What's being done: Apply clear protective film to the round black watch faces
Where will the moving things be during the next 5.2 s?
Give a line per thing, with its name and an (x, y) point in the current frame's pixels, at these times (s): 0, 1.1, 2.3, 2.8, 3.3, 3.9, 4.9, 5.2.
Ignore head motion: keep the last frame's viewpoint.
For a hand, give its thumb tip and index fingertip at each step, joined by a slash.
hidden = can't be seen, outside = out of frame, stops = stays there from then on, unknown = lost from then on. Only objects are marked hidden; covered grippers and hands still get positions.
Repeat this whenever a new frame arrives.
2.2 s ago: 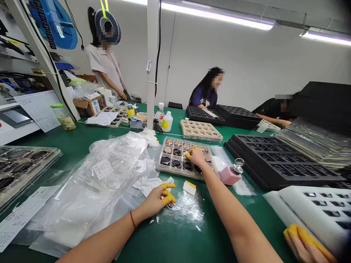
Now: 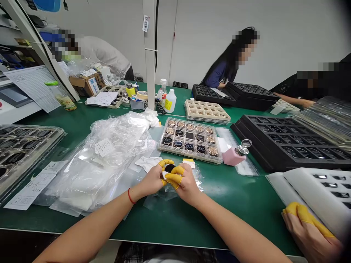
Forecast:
round black watch face: (169, 169) (164, 161) (173, 173) (173, 173) (173, 173) (173, 172) (171, 171) (170, 171)
small white scraper pad with yellow edge: (189, 163) hidden hidden hidden hidden hidden (177, 167) (172, 170)
small white wiping cloth: (165, 175) (177, 164) stops
left hand: (174, 179)/(174, 164) (167, 167)/(164, 153) (178, 181)/(178, 165) stops
right hand: (170, 176)/(165, 176) (182, 164)/(181, 155) (176, 166)/(177, 170) (177, 167)/(177, 169) (177, 167)/(176, 168) (181, 165)/(180, 164) (181, 170)/(177, 168) (176, 173)/(173, 172)

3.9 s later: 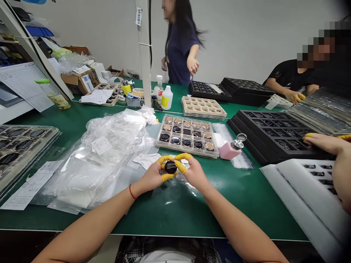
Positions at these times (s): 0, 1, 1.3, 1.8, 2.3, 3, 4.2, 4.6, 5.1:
round black watch face: (171, 167) (169, 167) (168, 167) (167, 163) (166, 160) (166, 161) (172, 170) stops
small white scraper pad with yellow edge: hidden (174, 162) (169, 165) (189, 162) hidden hidden hidden hidden hidden
left hand: (176, 175)/(175, 161) (175, 174)/(174, 160) (175, 174)/(174, 160) (173, 170)/(169, 156) (172, 167)/(168, 155) (172, 167)/(167, 154) (177, 179)/(177, 164) stops
right hand: (179, 160)/(178, 159) (179, 165)/(175, 164) (173, 168)/(170, 167) (192, 157)/(189, 155) (180, 164)/(179, 165) (181, 165)/(179, 165) (178, 166)/(176, 168) stops

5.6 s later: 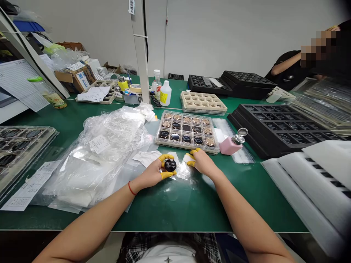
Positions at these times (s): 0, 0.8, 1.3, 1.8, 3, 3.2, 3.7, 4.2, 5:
small white scraper pad with yellow edge: (188, 158) (174, 158) (168, 166) (166, 169) (174, 160) (168, 164) (166, 170) (173, 161) (168, 163)
left hand: (176, 174)/(175, 159) (177, 176)/(177, 161) (173, 171)/(172, 157) (169, 169)/(170, 155) (174, 173)/(174, 158) (174, 173)/(174, 159) (172, 172)/(171, 157) stops
right hand: (191, 162)/(191, 158) (180, 161)/(176, 159) (176, 166)/(170, 167) (172, 170)/(167, 171) (178, 162)/(172, 159) (175, 167)/(167, 165) (172, 171)/(166, 172) (179, 162)/(175, 160) (175, 167)/(170, 164)

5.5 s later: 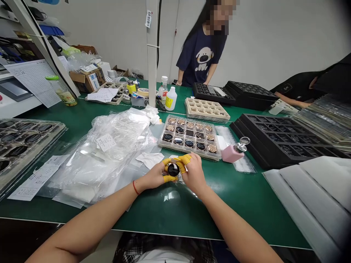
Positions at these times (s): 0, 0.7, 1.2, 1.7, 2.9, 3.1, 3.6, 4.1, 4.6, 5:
round black watch face: (173, 169) (187, 136) (190, 132) stops
round black watch face: (210, 137) (210, 137) (209, 137) (209, 137) (171, 166) (174, 169) (174, 176) (170, 167) stops
small white scraper pad with yellow edge: (177, 161) (189, 161) (189, 161) (189, 161) (189, 161) (189, 161) (189, 161) (189, 161) (189, 161) hidden
small white wiping cloth: (175, 158) (175, 158) (175, 158) (175, 158) (175, 158) (175, 158) (175, 158) (170, 171) (167, 170) (180, 167)
left hand: (178, 179)/(179, 164) (175, 172)/(175, 155) (174, 171)/(176, 160) (176, 170)/(177, 162) (178, 175)/(180, 159) (179, 177)/(180, 157) (177, 186)/(179, 171) (176, 177)/(177, 163) (173, 175)/(177, 162) (177, 175)/(177, 162)
right hand: (183, 163)/(178, 161) (189, 136)/(188, 133) (197, 132)/(195, 130) (210, 135)/(211, 136) (178, 169)/(172, 166) (177, 167)/(174, 163) (190, 165)/(187, 162) (174, 171)/(170, 172) (171, 172)/(165, 173) (177, 164)/(174, 163)

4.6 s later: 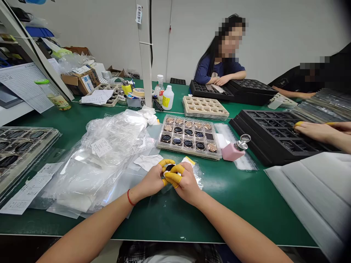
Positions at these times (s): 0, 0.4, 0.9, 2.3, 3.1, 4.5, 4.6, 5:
small white scraper pad with yellow edge: (189, 161) hidden hidden hidden hidden (188, 163) (187, 162) (172, 168)
small white wiping cloth: (166, 174) (180, 170) (179, 159) stops
left hand: (172, 179)/(176, 164) (177, 178)/(176, 164) (173, 171)/(170, 158) (178, 180)/(179, 165) stops
right hand: (171, 176)/(164, 177) (176, 167)/(173, 166) (186, 163)/(183, 161) (180, 168)/(180, 171) (180, 168)/(180, 171) (190, 167)/(192, 165) (191, 163)/(190, 164) (178, 172)/(174, 172)

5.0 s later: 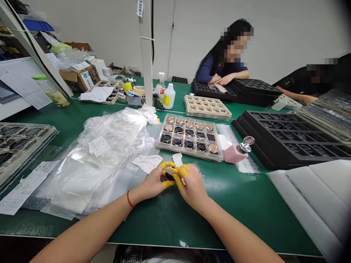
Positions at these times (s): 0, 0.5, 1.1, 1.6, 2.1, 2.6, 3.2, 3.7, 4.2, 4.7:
round black watch face: (169, 175) (170, 170) (168, 167) (171, 171) (170, 170) (200, 143) (210, 134) (214, 136) stops
round black watch face: (210, 128) (210, 128) (210, 128) (210, 128) (210, 128) (210, 128) (210, 128) (187, 137) (169, 176) (173, 177)
small white scraper pad with yellow edge: (171, 170) (174, 169) (185, 160) (190, 165) stops
left hand: (178, 182)/(177, 168) (178, 180)/(177, 166) (175, 176)/(173, 161) (178, 181)/(175, 165) (178, 180)/(175, 164) (176, 178)/(174, 161) (177, 177)/(176, 170) (171, 171)/(176, 166) (178, 184)/(176, 160) (179, 186)/(178, 163)
right hand: (177, 175)/(173, 175) (184, 172)/(175, 170) (189, 163)/(185, 157) (171, 178)/(169, 173) (172, 178)/(169, 175) (198, 142)/(197, 143) (211, 126)/(211, 126) (189, 140)/(186, 137) (177, 178)/(167, 174) (176, 178)/(172, 172)

